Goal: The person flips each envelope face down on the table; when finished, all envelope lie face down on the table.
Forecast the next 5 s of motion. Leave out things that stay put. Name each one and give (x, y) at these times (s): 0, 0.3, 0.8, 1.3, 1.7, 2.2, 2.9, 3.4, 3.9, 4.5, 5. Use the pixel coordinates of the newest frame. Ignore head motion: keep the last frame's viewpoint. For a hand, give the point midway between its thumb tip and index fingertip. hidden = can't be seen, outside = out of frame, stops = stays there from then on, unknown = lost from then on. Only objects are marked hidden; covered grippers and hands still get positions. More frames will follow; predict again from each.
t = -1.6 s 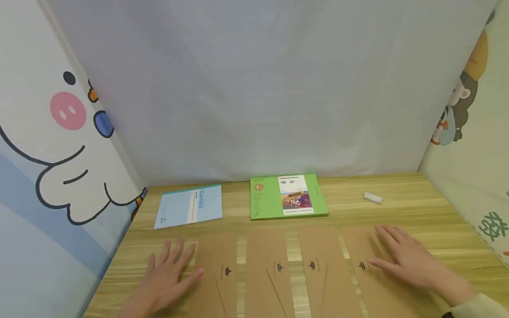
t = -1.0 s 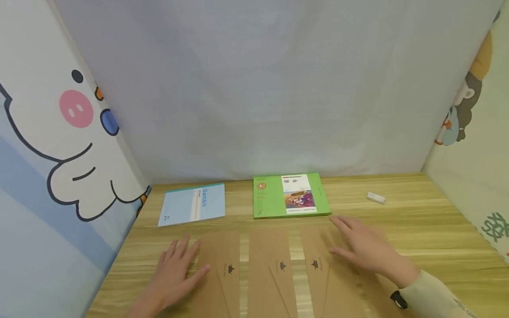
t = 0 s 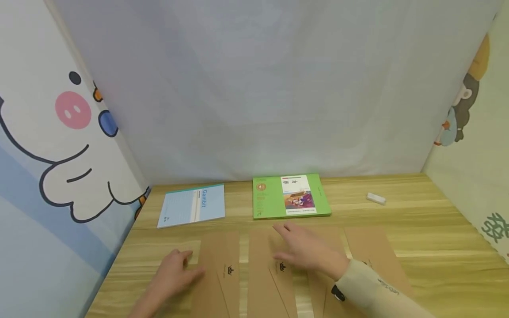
left hand: (198, 255) (200, 257) (197, 266) (196, 267) (196, 268) (196, 268) (198, 268) (200, 267) (202, 268) (203, 263) (203, 258)
right hand: (270, 236) (257, 246) (242, 260) (236, 268) (234, 267) (234, 270) stops

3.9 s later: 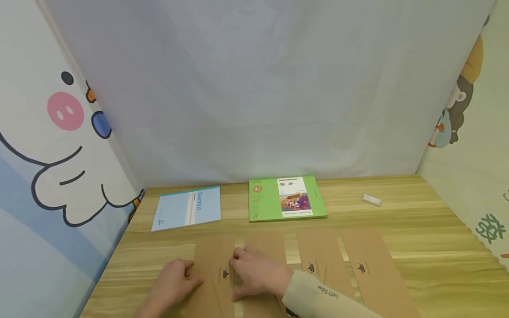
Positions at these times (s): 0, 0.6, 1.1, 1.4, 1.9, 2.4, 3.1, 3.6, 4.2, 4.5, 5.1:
left hand: (197, 271) (198, 267) (199, 261) (198, 261) (194, 257) (192, 252) (199, 246) (205, 244) (207, 246) (208, 248) (214, 250)
right hand: (230, 276) (231, 275) (231, 276) (231, 276) (231, 276) (227, 274) (213, 267) (209, 264) stops

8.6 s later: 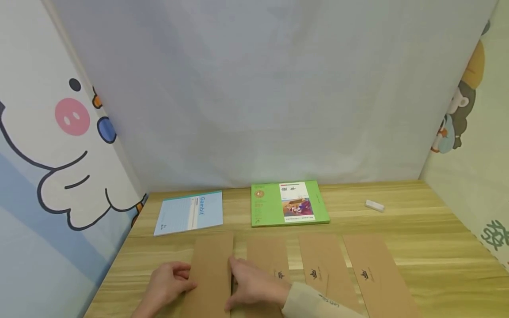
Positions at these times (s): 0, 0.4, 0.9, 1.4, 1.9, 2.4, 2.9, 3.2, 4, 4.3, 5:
left hand: (194, 270) (195, 269) (196, 269) (196, 270) (196, 269) (201, 266) (223, 263) (228, 263) (242, 275) (243, 278) (247, 283)
right hand: (225, 282) (224, 278) (224, 279) (223, 277) (222, 276) (224, 271) (242, 262) (252, 261) (276, 255) (276, 256) (274, 264)

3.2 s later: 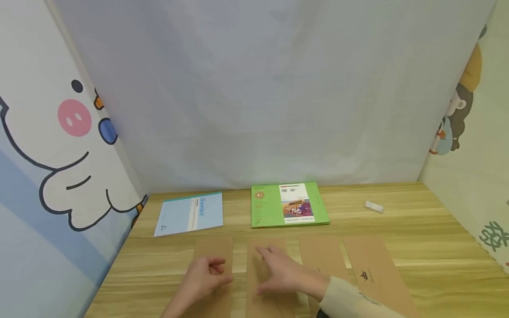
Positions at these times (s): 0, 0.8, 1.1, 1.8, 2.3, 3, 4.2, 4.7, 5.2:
left hand: (228, 263) (242, 275) (243, 279) (247, 283) (244, 281) stops
right hand: (252, 262) (276, 256) (276, 257) (274, 264) (274, 266) (273, 264) (276, 257) (275, 255) (278, 253)

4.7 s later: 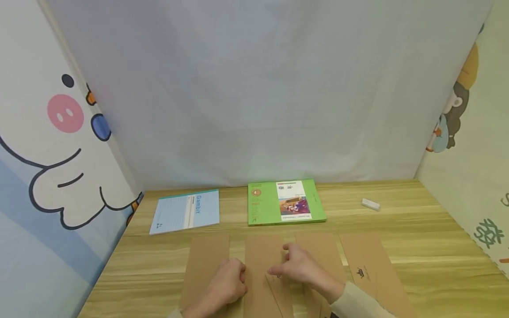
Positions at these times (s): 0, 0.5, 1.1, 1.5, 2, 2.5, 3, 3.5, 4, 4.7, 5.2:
left hand: (239, 279) (240, 279) (242, 279) (244, 277) (255, 267) (258, 266) (261, 264) (261, 263) (259, 262) (257, 260) (251, 252)
right hand: (272, 253) (275, 251) (276, 249) (275, 246) (278, 242) (274, 249) (268, 256) (263, 261) (260, 260) (263, 254) (270, 252)

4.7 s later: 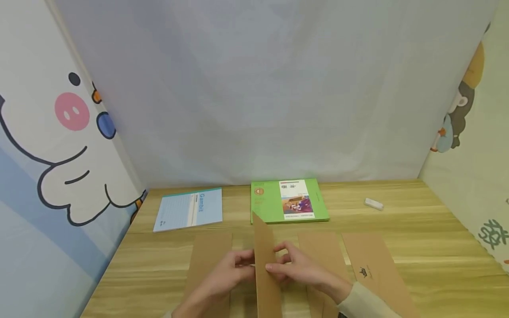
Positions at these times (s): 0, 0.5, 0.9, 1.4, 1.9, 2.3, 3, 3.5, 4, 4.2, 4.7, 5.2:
left hand: (261, 258) (255, 250) (249, 252) (245, 258) (245, 262) (245, 264) (245, 267) (246, 267) (257, 264) (264, 265) (287, 267) (302, 284)
right hand: (267, 253) (273, 250) (277, 253) (280, 254) (280, 257) (279, 258) (279, 261) (278, 261) (290, 255) (298, 255) (317, 256) (326, 259)

